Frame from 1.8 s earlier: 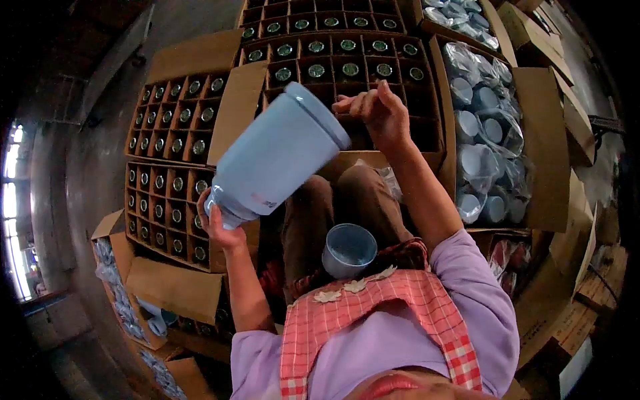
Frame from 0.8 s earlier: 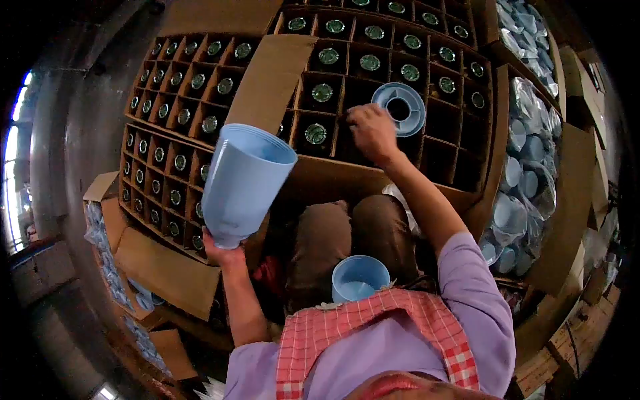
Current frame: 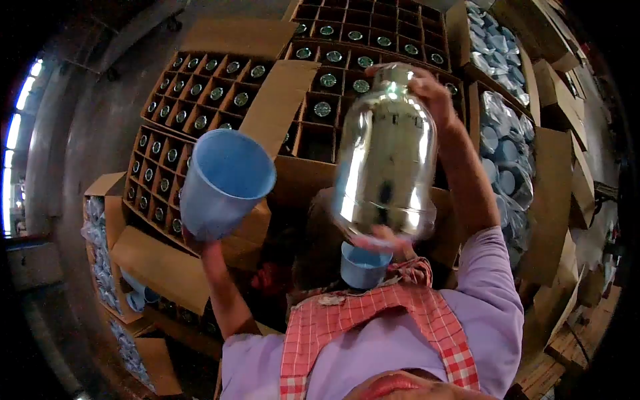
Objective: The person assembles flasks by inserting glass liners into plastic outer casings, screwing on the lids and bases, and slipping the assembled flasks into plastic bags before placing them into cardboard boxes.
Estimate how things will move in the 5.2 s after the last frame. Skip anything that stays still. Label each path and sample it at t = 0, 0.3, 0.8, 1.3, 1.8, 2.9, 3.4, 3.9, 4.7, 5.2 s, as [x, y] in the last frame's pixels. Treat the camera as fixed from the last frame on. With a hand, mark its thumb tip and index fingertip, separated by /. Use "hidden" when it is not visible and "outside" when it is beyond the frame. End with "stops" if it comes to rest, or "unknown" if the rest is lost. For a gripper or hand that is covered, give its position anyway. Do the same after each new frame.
light blue plastic flask casing with handle: [222, 188] [275, 218] [317, 273] [331, 259] [437, 264] [296, 190] [300, 187] [329, 188] [371, 210] [368, 203]
light blue ring-shaped screw base: [384, 121] [384, 121] [384, 121] [384, 121] [384, 121] [385, 121] [389, 121] [411, 153] [427, 182] [425, 163]
silvery glass liner: [386, 160] [371, 305] [362, 289] [394, 256] [404, 262] [317, 169] [323, 166] [379, 160] hidden hidden
left hand: [182, 224]/[190, 207] [201, 214]/[220, 192] [250, 249]/[276, 230] [246, 247]/[270, 224] [425, 319]/[403, 258] [272, 203]/[276, 192] [262, 199]/[267, 190] [276, 200]/[288, 183] [306, 214]/[314, 194] [289, 211]/[290, 196]
right hand: [414, 84]/[378, 73] [366, 230]/[350, 212] [393, 251]/[393, 245] [396, 290]/[421, 248] [473, 246]/[454, 217] [402, 136]/[404, 129] [397, 122]/[394, 116] [447, 217]/[437, 175] [449, 249]/[450, 210] [459, 220]/[446, 186]

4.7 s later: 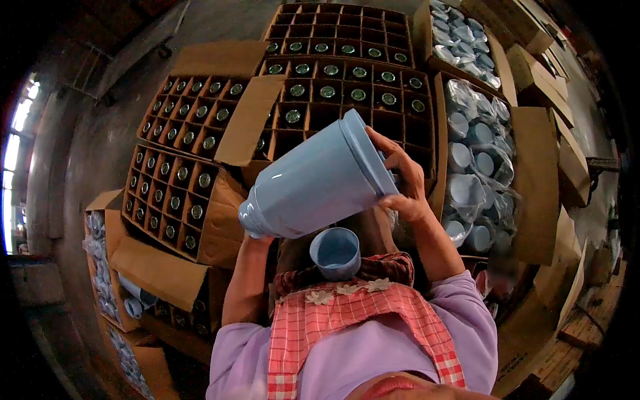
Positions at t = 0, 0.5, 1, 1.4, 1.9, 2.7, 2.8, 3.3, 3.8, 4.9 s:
light blue plastic flask casing with handle: [312, 180] [312, 177] [326, 188] [322, 181] [334, 194] [339, 200] [339, 200] [327, 197] [336, 198] [357, 205]
light blue ring-shaped screw base: [370, 155] [378, 142] [386, 142] [391, 148] [388, 158] [384, 152] [382, 152] [399, 170] [409, 183] [422, 208]
left hand: [263, 194]/[272, 179] [251, 194]/[253, 183] [276, 207]/[266, 191] [254, 197]/[258, 186] [276, 203]/[270, 188] [289, 220]/[284, 204] [286, 218]/[285, 204] [253, 202]/[261, 194] [268, 202]/[273, 192] [300, 197]/[306, 183]
right hand: [381, 201]/[382, 168] [395, 177]/[382, 151] [394, 146]/[384, 146] [408, 168]/[384, 151] [394, 139]/[380, 147] [392, 139]/[382, 141] [389, 137]/[380, 140] [403, 178]/[393, 166] [416, 165]/[396, 167] [426, 207]/[427, 189]

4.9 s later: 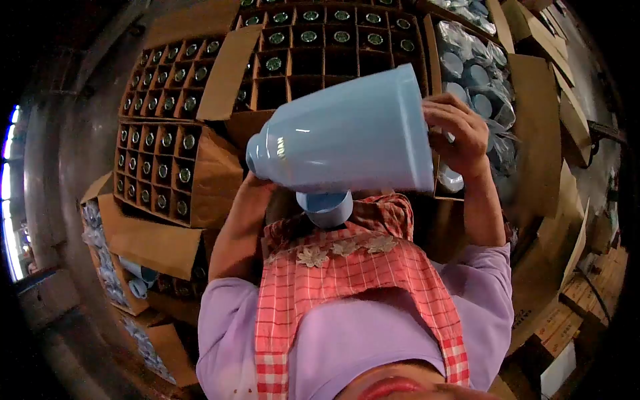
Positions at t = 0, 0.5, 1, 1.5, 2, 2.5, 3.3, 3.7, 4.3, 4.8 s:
light blue plastic flask casing with handle: [342, 137] [331, 155] [357, 126] [346, 156] [320, 147] [329, 141] stops
light blue ring-shaped screw base: [416, 128] [411, 156] [408, 84] [352, 93] [313, 95] [328, 84] stops
light blue cup lid: [326, 207] [326, 207] [326, 207] [326, 207] [341, 215] hidden hidden hidden hidden hidden
clear plastic bag: [391, 151] [391, 151] [391, 151] [391, 151] [389, 157] [364, 64] [320, 42] [323, 34] [339, 50] [350, 74]
left hand: [281, 139]/[287, 123] [290, 136]/[293, 118] [293, 164]/[300, 135] [276, 140]/[277, 119] [270, 149]/[274, 142] [274, 73]/[290, 76] [283, 39]/[276, 36] [298, 43]/[298, 43] [287, 31]/[280, 27] [301, 79]/[299, 68]
right hand: [421, 133]/[419, 108] [422, 167]/[434, 149] [426, 90]/[416, 79] [359, 109]/[359, 87] [386, 143]/[401, 132] [390, 70]/[382, 59] [403, 47]/[404, 43] [374, 34]/[374, 33] [364, 75]/[363, 61] [357, 65]/[354, 70]

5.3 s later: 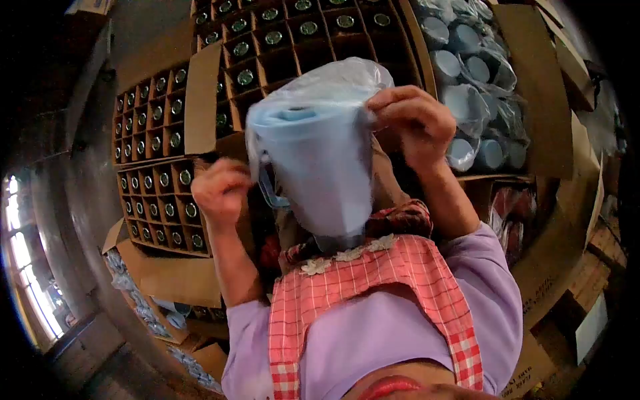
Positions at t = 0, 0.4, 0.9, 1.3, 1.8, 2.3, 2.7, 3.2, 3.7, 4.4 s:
light blue plastic flask casing with handle: [320, 168] [330, 148] [343, 128] [443, 55] [522, 90] [510, 74] [503, 82] hidden hidden hidden
light blue ring-shaped screw base: [305, 113] [337, 91] [301, 85] outside hidden hidden hidden hidden hidden hidden
light blue cup lid: [338, 240] [343, 250] [412, 208] [491, 155] [520, 134] [531, 83] [515, 86] hidden hidden hidden
clear plastic bag: [325, 95] [308, 123] [334, 118] [449, 33] [525, 76] [512, 72] [503, 89] hidden hidden hidden
light blue plastic flask casing with handle: hidden hidden hidden hidden hidden hidden hidden hidden [507, 60] [345, 213]
clear plastic bag: hidden hidden hidden hidden hidden hidden hidden hidden [493, 78] [342, 211]
left hand: [246, 182]/[247, 178] [263, 186]/[265, 157] [316, 167]/[313, 149] [404, 68]/[397, 51] [493, 89]/[495, 96] [494, 82]/[498, 89] [489, 100]/[491, 104] [488, 93]/[489, 90] [473, 41]/[481, 49] [313, 156]/[311, 150]
right hand: [381, 123]/[383, 117] [394, 226]/[393, 221] [399, 241]/[443, 185] [512, 159]/[490, 139] [553, 139]/[539, 122] [521, 75]/[542, 75] [516, 74]/[530, 86] [490, 58]/[493, 59] [494, 78]/[484, 69] [379, 186]/[385, 139]

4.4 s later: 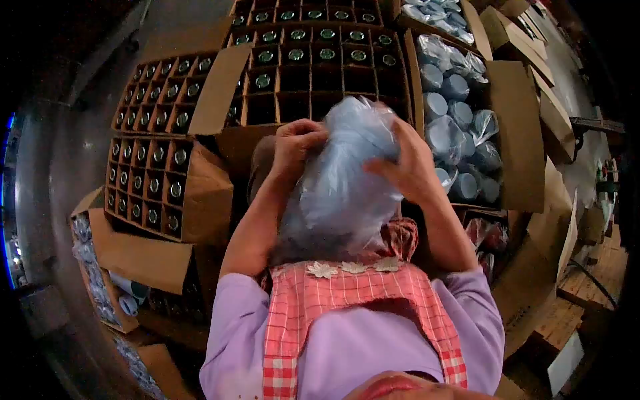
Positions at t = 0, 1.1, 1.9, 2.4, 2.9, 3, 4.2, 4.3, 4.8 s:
light blue plastic flask casing with handle: [342, 180] [307, 154] [323, 153] [348, 117] [275, 99] [274, 97] [212, 130] [209, 130] [185, 148]
light blue ring-shaped screw base: hidden [309, 103] [330, 104] [392, 61] [331, 60] [328, 55] [324, 76] stops
silvery glass liner: [263, 81] [263, 81] [263, 81] [263, 81] [263, 81] [263, 81] [268, 103] [270, 104] [318, 103]
clear plastic bag: [338, 182] [394, 164] [395, 184] hidden hidden hidden hidden hidden hidden
left hand: [322, 133]/[321, 129] [284, 152]/[275, 122] [311, 148]/[291, 116] [313, 222]/[292, 168] [220, 156]/[213, 135] [225, 145]/[210, 123] [176, 159]/[184, 154] [172, 160]/[181, 154] [149, 185]/[158, 171]
right hand: [378, 149]/[386, 114] [385, 147]/[385, 145] [387, 89]/[379, 73] [397, 64]/[397, 62] [370, 43]/[342, 44] [346, 44]/[327, 52] [268, 86]/[263, 75] [269, 87]/[262, 76] [310, 17]/[287, 7]

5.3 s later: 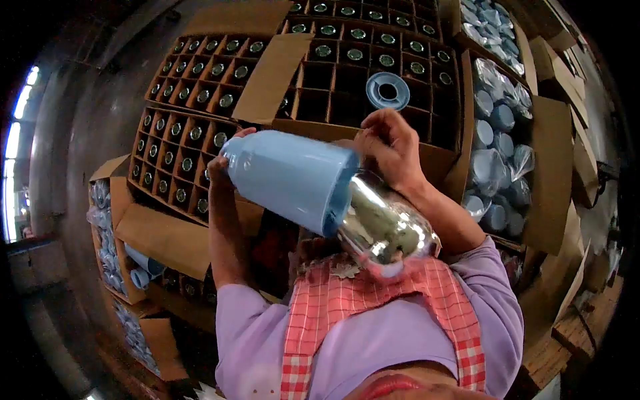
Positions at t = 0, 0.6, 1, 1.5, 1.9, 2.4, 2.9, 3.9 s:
light blue plastic flask casing with handle: [288, 178] [299, 180] [359, 142] [392, 140] [406, 139] [399, 135] [409, 147] [344, 141]
silvery glass liner: [385, 225] [337, 176] [341, 169] [351, 151] [368, 154] [376, 150] [384, 159] hidden
left hand: [227, 159]/[254, 127] [238, 186]/[249, 167] [301, 171]/[267, 112] [383, 180]/[288, 91] [401, 183]/[290, 80] [405, 184]/[269, 87] [410, 208]/[282, 94] [286, 145]/[289, 134]
right hand: [362, 135]/[366, 126] [381, 186]/[387, 158] [429, 158]/[419, 137] [435, 144]/[415, 124] [437, 139]/[416, 119] [437, 143]/[419, 124] [443, 150]/[424, 132] [399, 121]/[389, 110]

